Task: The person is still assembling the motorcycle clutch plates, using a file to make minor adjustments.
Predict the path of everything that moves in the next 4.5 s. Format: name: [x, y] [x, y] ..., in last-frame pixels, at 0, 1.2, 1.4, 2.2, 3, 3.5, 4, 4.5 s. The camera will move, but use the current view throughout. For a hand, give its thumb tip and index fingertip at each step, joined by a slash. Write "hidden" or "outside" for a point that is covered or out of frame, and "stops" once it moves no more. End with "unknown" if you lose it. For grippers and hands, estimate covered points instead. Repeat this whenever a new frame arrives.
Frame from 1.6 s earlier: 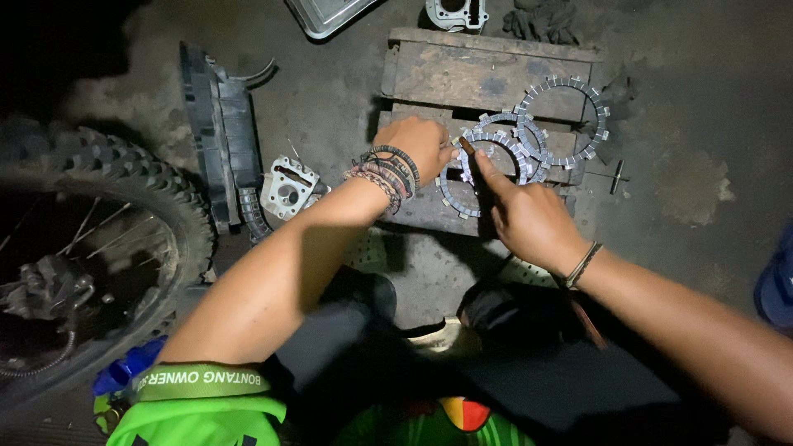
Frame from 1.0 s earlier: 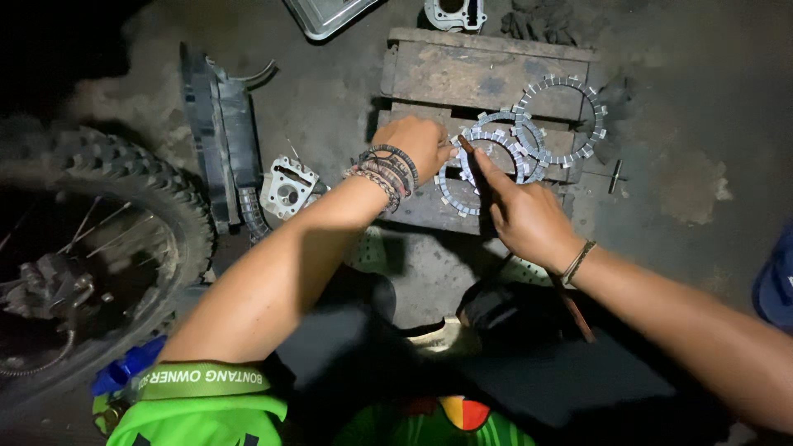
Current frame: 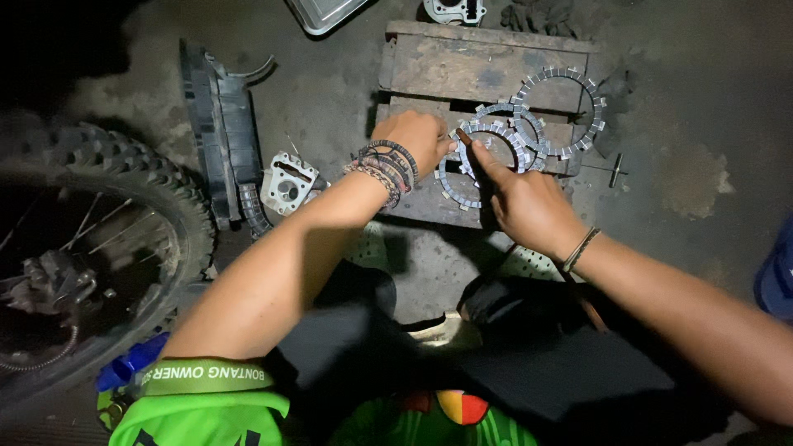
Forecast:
toothed clutch friction plate: [487, 160] [490, 161] [489, 160] [490, 160] [491, 157] [484, 160] [456, 168] [476, 123]
long thin metal file: [529, 227] [531, 228] [530, 228] [532, 229] [512, 228] [548, 199] [547, 194] [553, 204]
left hand: [449, 141]/[436, 146] [449, 144]/[440, 140] [449, 144]/[440, 140] [448, 142]/[441, 142] [450, 141]/[439, 141] [458, 157]/[434, 138] [437, 140]/[431, 130] [420, 80]/[433, 93]
right hand: [501, 200]/[475, 148] [504, 202]/[477, 150] [501, 200]/[475, 152] [504, 203]/[476, 149] [505, 206]/[474, 160] [525, 194]/[516, 127] [527, 174]/[508, 122] [526, 190]/[508, 104]

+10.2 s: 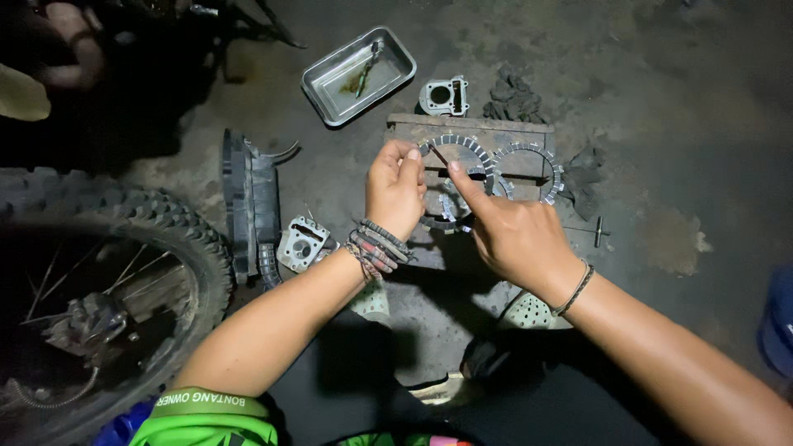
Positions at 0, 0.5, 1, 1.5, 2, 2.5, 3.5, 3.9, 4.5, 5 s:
toothed clutch friction plate: [451, 182] [453, 183] [443, 173] [452, 183] [454, 185] [436, 171] [450, 135] [480, 140] [470, 114] [457, 135]
long thin metal file: [499, 230] [498, 230] [501, 235] [501, 231] [499, 230] [506, 222] [507, 225] [540, 194] [534, 179] [537, 179]
left hand: [412, 154]/[423, 155] [413, 154]/[426, 156] [400, 145]/[413, 148] [411, 153]/[423, 154] [415, 157]/[425, 158] [397, 143]/[407, 144] [404, 134]/[418, 126] [426, 157]/[430, 167] [431, 149]/[440, 157] [442, 165]/[444, 193]
right hand: [486, 222]/[451, 166] [483, 225]/[449, 168] [483, 222]/[449, 170] [481, 225]/[450, 167] [483, 223]/[446, 166] [492, 220]/[461, 159] [491, 163]/[473, 174] [528, 141]/[518, 155] [513, 139]/[511, 158] [513, 134]/[505, 140]

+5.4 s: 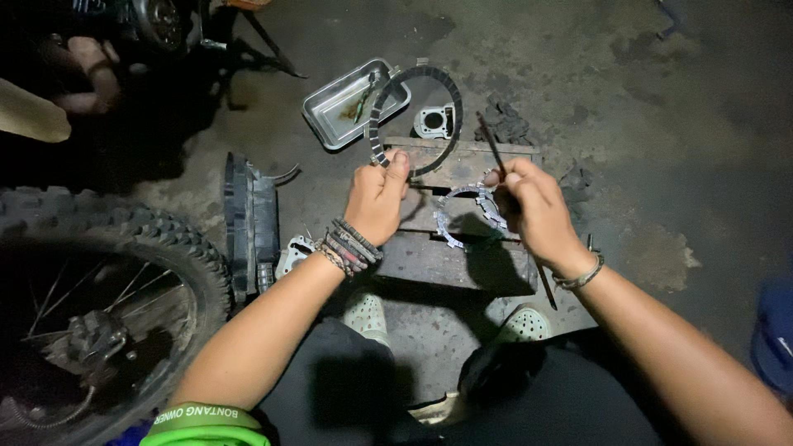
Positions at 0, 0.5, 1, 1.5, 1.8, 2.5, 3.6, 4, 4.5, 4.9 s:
toothed clutch friction plate: [415, 121] [390, 110] [381, 106] [372, 107] [371, 109] [374, 109] [381, 112] [381, 109] [391, 114] [348, 104]
long thin metal file: [515, 208] [500, 231] [479, 230] [477, 231] [477, 226] [475, 225] [475, 222] [476, 229] [475, 215] [476, 226]
left hand: [401, 155]/[406, 193] [393, 148]/[408, 167] [387, 152]/[413, 181] [378, 150]/[404, 175] [378, 150]/[405, 173] [380, 151]/[407, 175] [389, 157]/[412, 180] [386, 153]/[413, 176] [397, 159]/[421, 189] [362, 148]/[386, 174]
right hand: [510, 180]/[485, 183] [482, 199]/[459, 196] [466, 215]/[453, 163] [461, 221]/[440, 170] [463, 220]/[431, 174] [468, 220]/[431, 174] [464, 220]/[431, 174] [465, 226]/[434, 175] [466, 213]/[434, 170] [465, 222]/[430, 180]

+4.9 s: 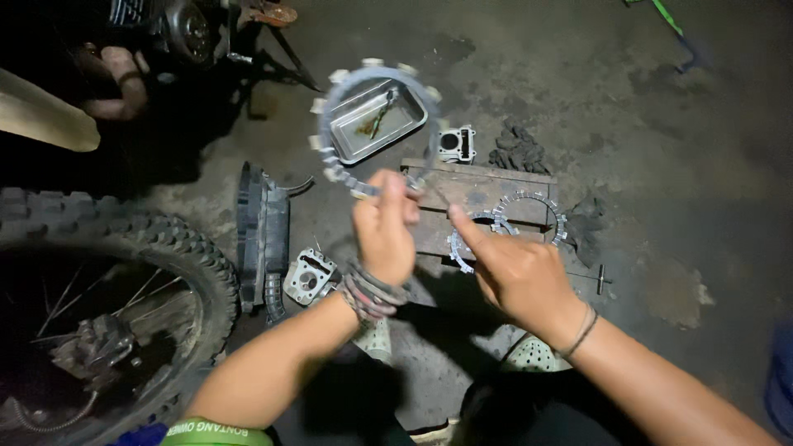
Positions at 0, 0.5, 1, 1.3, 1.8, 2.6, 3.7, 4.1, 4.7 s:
toothed clutch friction plate: [378, 131] [388, 129] [401, 136] [410, 139] [388, 132] [396, 136] [405, 140] [423, 154] [432, 157]
long thin metal file: [498, 261] [499, 259] [496, 260] [500, 259] [494, 257] [495, 256] [496, 255] [491, 248] [492, 244]
left hand: [389, 176]/[410, 202] [397, 175]/[422, 198] [403, 183]/[430, 212] [415, 189]/[439, 214] [403, 179]/[418, 208] [404, 177]/[425, 212] [411, 182]/[425, 213] [431, 196]/[440, 224] [435, 199]/[444, 236]
right hand: [486, 255]/[455, 212] [491, 251]/[457, 205] [488, 250]/[455, 206] [492, 249]/[460, 206] [482, 249]/[455, 208] [477, 256]/[455, 207] [477, 249]/[457, 200] [476, 244]/[458, 195] [476, 239]/[459, 193]

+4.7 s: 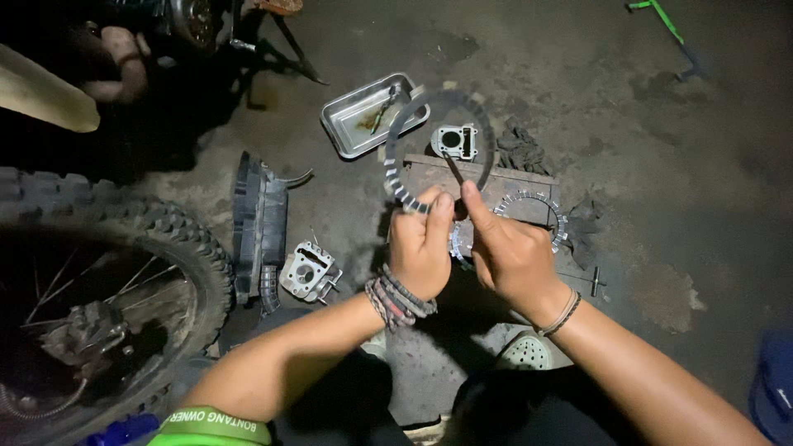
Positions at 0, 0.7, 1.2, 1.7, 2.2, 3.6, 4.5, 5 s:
toothed clutch friction plate: [440, 152] [418, 141] [378, 116] [400, 126] [433, 151] [450, 160] [454, 159] [445, 156]
left hand: [442, 195]/[449, 232] [423, 184]/[435, 224] [388, 154]/[405, 191] [406, 167]/[423, 204] [438, 193]/[451, 229] [452, 205]/[461, 231] [453, 197]/[455, 234] [448, 198]/[453, 239]

